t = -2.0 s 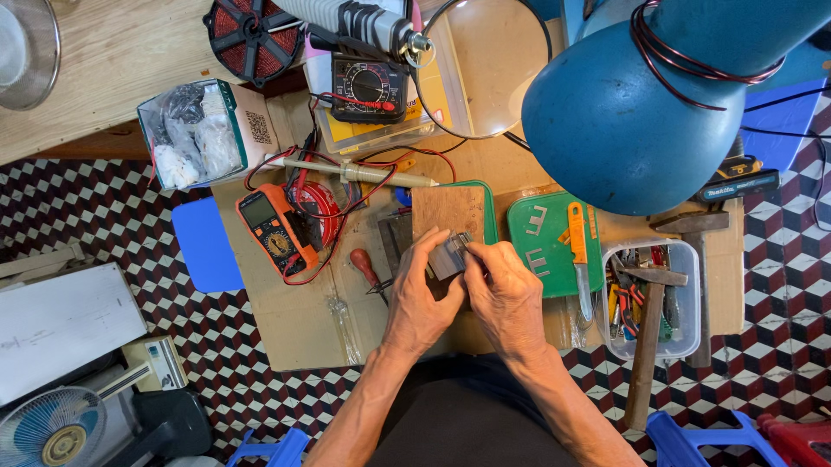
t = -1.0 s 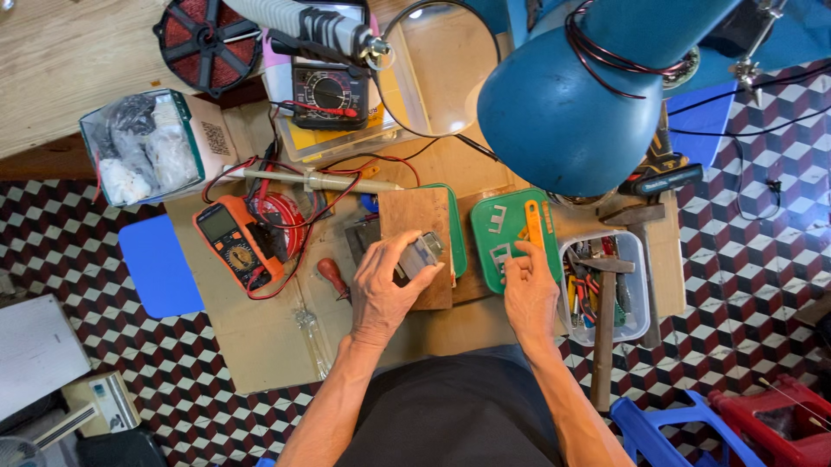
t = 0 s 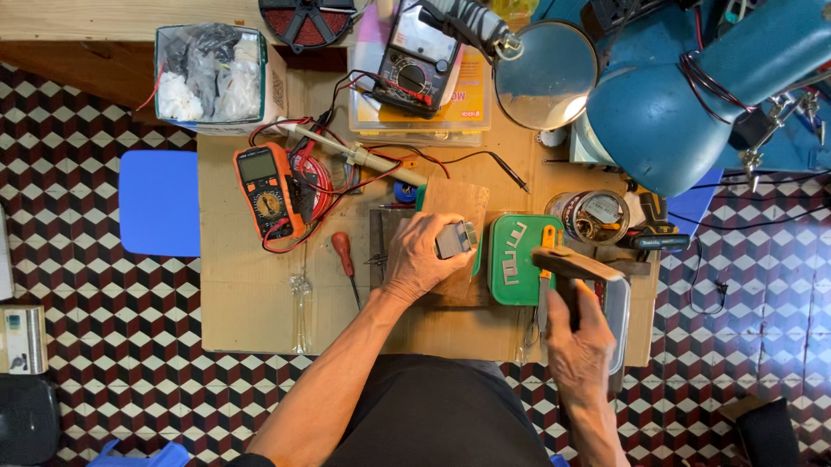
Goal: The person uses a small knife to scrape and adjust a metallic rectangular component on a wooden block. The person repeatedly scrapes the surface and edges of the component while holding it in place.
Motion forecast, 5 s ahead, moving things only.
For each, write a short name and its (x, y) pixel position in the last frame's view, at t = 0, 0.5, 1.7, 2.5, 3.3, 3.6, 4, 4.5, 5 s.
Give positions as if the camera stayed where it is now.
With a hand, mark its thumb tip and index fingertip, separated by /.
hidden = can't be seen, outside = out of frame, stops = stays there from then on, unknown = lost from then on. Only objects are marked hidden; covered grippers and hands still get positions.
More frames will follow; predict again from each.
small metal transformer core: (454, 239) (449, 239) (464, 238) (462, 235) (454, 237) (457, 232) (459, 235) (470, 247) (470, 250)
hammer with wooden handle: (571, 288) (489, 261) (612, 327) (587, 328) stops
small knife with orange handle: (545, 275) (545, 275) (545, 275) (613, 290) (504, 396) (517, 308) (505, 276) (508, 286) (502, 303)
left hand: (470, 250)/(455, 221) (467, 254)/(454, 223) (481, 252)/(467, 222) (477, 250)/(461, 218) (467, 253)/(449, 213) (462, 253)/(449, 216) (463, 254)/(459, 219) (471, 269)/(469, 233) (470, 273)/(471, 244)
right hand: (554, 302)/(562, 289) (483, 271)/(492, 243) (607, 323)/(629, 314) (646, 364)/(644, 340) (509, 362)/(492, 339) (519, 281)/(507, 256) (500, 250)/(495, 223) (505, 257)/(490, 236) (503, 271)/(490, 253)

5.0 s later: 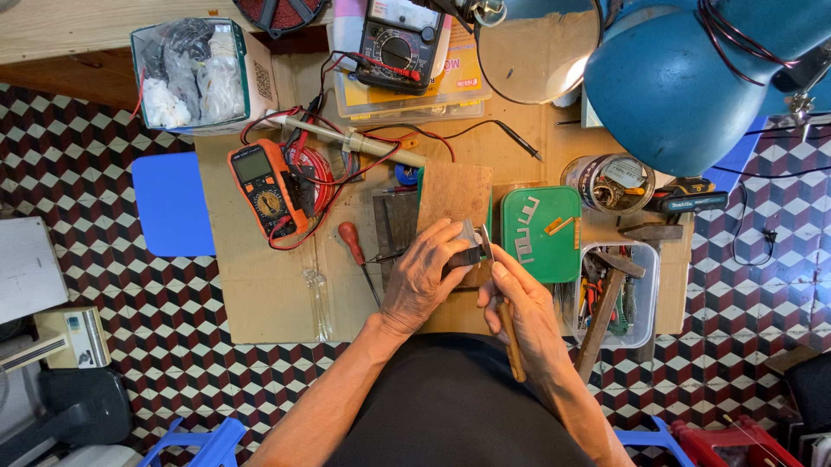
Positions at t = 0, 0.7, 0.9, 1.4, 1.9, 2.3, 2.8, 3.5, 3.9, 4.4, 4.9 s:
small metal transformer core: (465, 246) (464, 246) (463, 246) (464, 245) (464, 245) (462, 246) (463, 244) (452, 235) (452, 232) (452, 231) (464, 245)
small knife with orange handle: (503, 301) (500, 303) (499, 304) (499, 304) (499, 304) (497, 304) (488, 297) (478, 251) (481, 253) (484, 263) (507, 281)
left hand: (467, 271)/(465, 242) (468, 268)/(463, 244) (468, 269)/(463, 243) (468, 270)/(462, 242) (468, 271)/(463, 243) (468, 271)/(462, 243) (466, 267)/(460, 243) (456, 253)/(451, 210) (460, 250)/(451, 209) (461, 249)/(452, 208) (468, 268)/(461, 239)
right hand: (501, 268)/(488, 246) (494, 271)/(491, 243) (493, 271)/(489, 244) (492, 273)/(488, 245) (492, 273)/(488, 245) (490, 273)/(487, 246) (485, 277)/(490, 248) (471, 238)/(468, 218) (476, 251)/(470, 229) (484, 264)/(477, 242) (506, 259)/(494, 240)

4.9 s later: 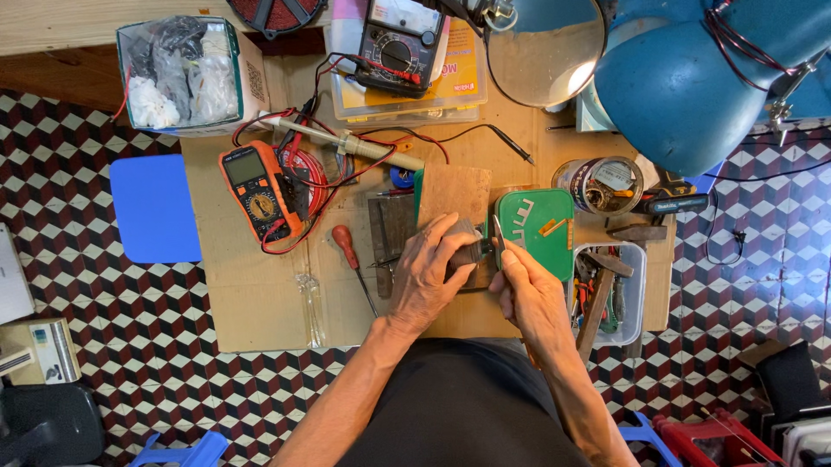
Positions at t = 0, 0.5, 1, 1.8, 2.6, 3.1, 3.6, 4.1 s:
small metal transformer core: (467, 244) (467, 246) (466, 247) (465, 246) (462, 239) (455, 238) (459, 237) (453, 229)
small knife with orange handle: (509, 279) (504, 304) (504, 304) (503, 303) (499, 288) (494, 279) (498, 285) (495, 286)
left hand: (470, 267)/(466, 238) (471, 267)/(458, 237) (471, 267)/(458, 235) (471, 266)/(458, 237) (466, 259)/(464, 209) (461, 255)/(461, 209) (462, 252)/(465, 216) (462, 249)/(466, 220)
right hand: (509, 257)/(495, 239) (501, 277)/(489, 252) (498, 277)/(487, 253) (496, 277)/(486, 252) (486, 252)/(477, 226) (480, 244)/(474, 220) (482, 249)/(475, 219) (481, 253)/(475, 223)

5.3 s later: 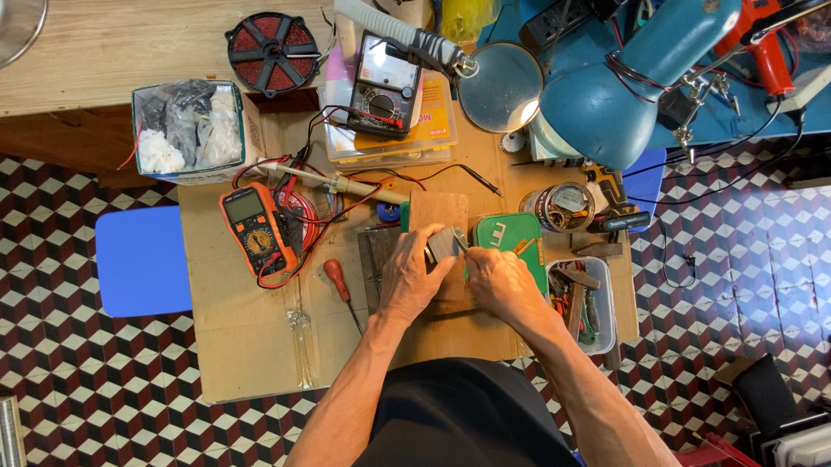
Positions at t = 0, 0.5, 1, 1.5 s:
small knife with orange handle: (473, 263) (486, 288) stops
right hand: (474, 257)/(475, 270) (546, 247)/(537, 251) (505, 243)/(513, 240) (499, 237)/(505, 236)

